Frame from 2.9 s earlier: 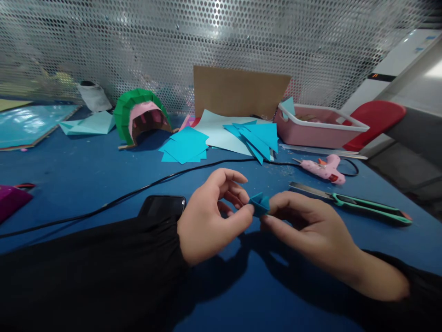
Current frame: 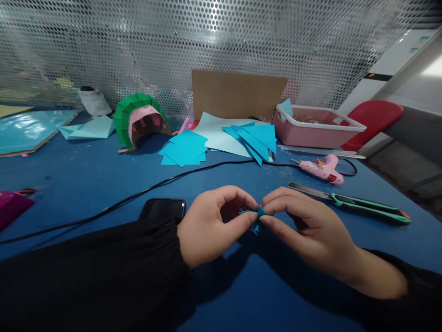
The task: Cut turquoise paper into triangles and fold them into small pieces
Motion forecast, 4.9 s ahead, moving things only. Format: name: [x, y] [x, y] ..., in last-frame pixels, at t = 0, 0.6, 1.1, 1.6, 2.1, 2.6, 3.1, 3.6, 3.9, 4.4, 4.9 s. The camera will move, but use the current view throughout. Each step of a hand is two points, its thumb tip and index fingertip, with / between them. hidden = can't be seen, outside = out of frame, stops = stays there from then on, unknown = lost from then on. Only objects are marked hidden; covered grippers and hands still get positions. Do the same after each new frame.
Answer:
small folded turquoise paper piece: [258, 218] [259, 218] [259, 218] [261, 191] [252, 203] [255, 204] [265, 201] [261, 205] [259, 208] [254, 211] [255, 213]
left hand: [259, 216]/[256, 211] [257, 218]/[261, 216] [255, 221]/[259, 224] [248, 197]/[238, 186] [253, 204]/[249, 199] [252, 209]/[253, 193] [256, 213]/[270, 192] [270, 239]/[306, 234] [262, 225]/[294, 218] [260, 202]/[262, 198] [260, 205]/[261, 201]
right hand: [264, 216]/[262, 222] [262, 221]/[261, 227] [263, 221]/[263, 222] [274, 206]/[271, 211] [269, 222]/[264, 224] [272, 224]/[258, 221] [277, 212]/[271, 219] [272, 223]/[283, 236] [262, 220]/[257, 226] [264, 220]/[255, 219] [263, 225]/[256, 228]

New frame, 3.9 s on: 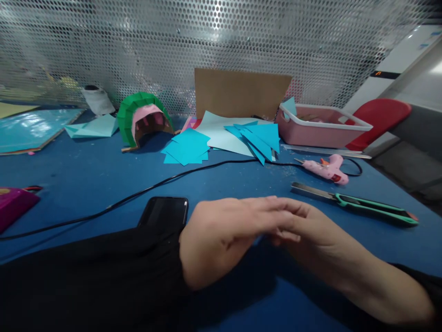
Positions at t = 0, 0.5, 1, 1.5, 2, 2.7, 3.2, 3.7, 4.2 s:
small folded turquoise paper piece: [264, 206] [259, 210] [259, 211] [270, 211] [269, 213] [266, 215] [263, 212] [261, 202] [263, 211]
left hand: [269, 223]/[302, 217] [266, 201]/[267, 196] [265, 203]/[266, 199] [275, 218]/[276, 204] [266, 225]/[285, 222] [280, 211]/[270, 207] [271, 221]/[264, 201] [262, 204]/[264, 190] [264, 216]/[266, 201]
right hand: [268, 218]/[262, 225] [269, 218]/[260, 217] [268, 224]/[261, 226] [279, 217]/[283, 232] [266, 218]/[275, 233] [276, 223]/[272, 228] [269, 209]/[270, 219] [265, 208]/[267, 215] [266, 217]/[265, 220]

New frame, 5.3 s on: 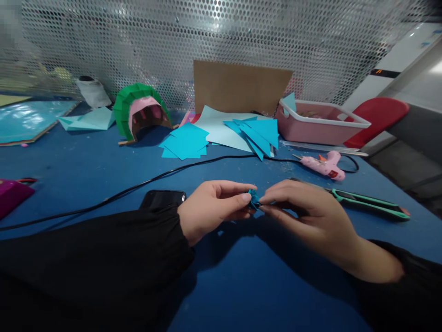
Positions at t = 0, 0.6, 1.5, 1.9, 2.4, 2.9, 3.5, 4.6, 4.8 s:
small folded turquoise paper piece: [254, 199] [256, 203] [257, 206] [253, 194] [260, 196] [257, 200] [256, 206] [250, 215] [251, 216]
left hand: [253, 197]/[258, 190] [256, 201]/[259, 194] [261, 205]/[265, 194] [256, 199]/[252, 189] [258, 196]/[256, 186] [259, 195]/[258, 192] [260, 199]/[259, 198] [253, 204]/[257, 209] [252, 207]/[257, 211]
right hand: [267, 205]/[261, 209] [267, 208]/[264, 212] [268, 210]/[264, 218] [264, 204]/[269, 213] [266, 203]/[269, 217] [265, 202]/[263, 214] [261, 209]/[264, 223] [268, 219]/[259, 223] [265, 220]/[259, 227]

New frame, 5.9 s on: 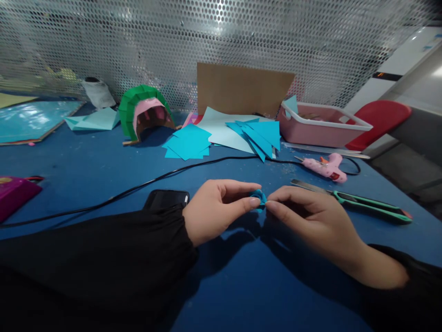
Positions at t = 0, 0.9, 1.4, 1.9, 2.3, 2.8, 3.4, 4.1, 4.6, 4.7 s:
small folded turquoise paper piece: [260, 199] [261, 205] [259, 214] [259, 219] [259, 219] [256, 204] [261, 198] [256, 202] [256, 208] [256, 207]
left hand: [263, 203]/[262, 189] [264, 203]/[264, 193] [262, 200]/[262, 199] [263, 208]/[267, 210] [262, 208]/[266, 209] [256, 195]/[259, 189] [257, 198]/[250, 194] [260, 201]/[261, 191] [258, 201]/[262, 199] [256, 201]/[261, 199]
right hand: [267, 202]/[267, 212] [263, 211]/[268, 216] [268, 214]/[262, 215] [269, 217]/[263, 222] [267, 215]/[265, 223] [268, 210]/[266, 204] [269, 202]/[271, 215] [264, 208]/[263, 218] [267, 214]/[258, 212] [269, 214]/[256, 211]

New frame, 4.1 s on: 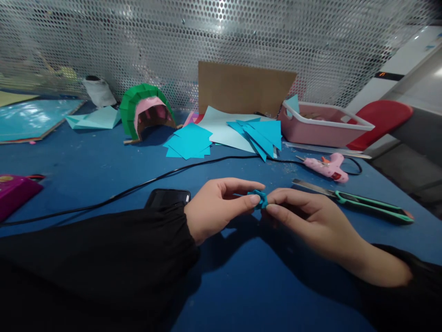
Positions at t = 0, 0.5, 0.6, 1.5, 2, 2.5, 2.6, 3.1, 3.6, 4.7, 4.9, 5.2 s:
small folded turquoise paper piece: [260, 200] [259, 206] [259, 205] [257, 206] [258, 211] [258, 216] [258, 213] [258, 209] [262, 204] [260, 202] [257, 198] [257, 202]
left hand: [263, 199]/[264, 189] [262, 200]/[265, 197] [259, 199]/[264, 198] [259, 202]/[265, 198] [262, 205]/[267, 203] [260, 209]/[266, 208] [259, 207]/[265, 203] [267, 212]/[262, 204] [264, 202]/[264, 196] [256, 210]/[265, 202] [256, 206]/[254, 194] [254, 204]/[254, 196]
right hand: [267, 206]/[266, 216] [270, 213]/[261, 210] [272, 212]/[259, 210] [274, 214]/[257, 218] [277, 216]/[261, 224] [263, 223]/[264, 223] [262, 221]/[264, 215] [269, 210]/[265, 217] [274, 207]/[273, 215] [262, 207]/[265, 212] [263, 202]/[264, 209] [270, 211]/[264, 214]

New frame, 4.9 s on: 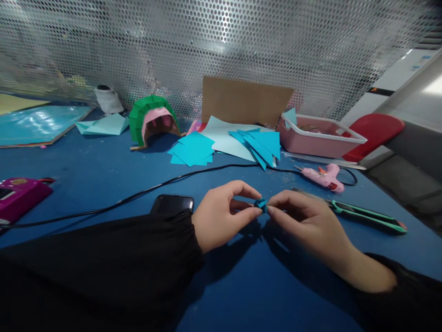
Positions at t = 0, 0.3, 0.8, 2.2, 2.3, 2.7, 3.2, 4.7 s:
small folded turquoise paper piece: [261, 205] [262, 208] [254, 203] [287, 169] stops
turquoise paper sheet with diagonal fold: [269, 141] [269, 141] [269, 141] [267, 134] [267, 134] [270, 112] [273, 203] [284, 214]
left hand: [263, 212]/[261, 201] [260, 210]/[260, 203] [253, 199]/[257, 188] [253, 190]/[253, 175] [254, 192]/[253, 176] [247, 151]/[243, 163] [296, 211]/[279, 171] [298, 199]/[284, 189]
right hand: [268, 208]/[269, 214] [274, 216]/[270, 219] [271, 201]/[264, 198] unknown

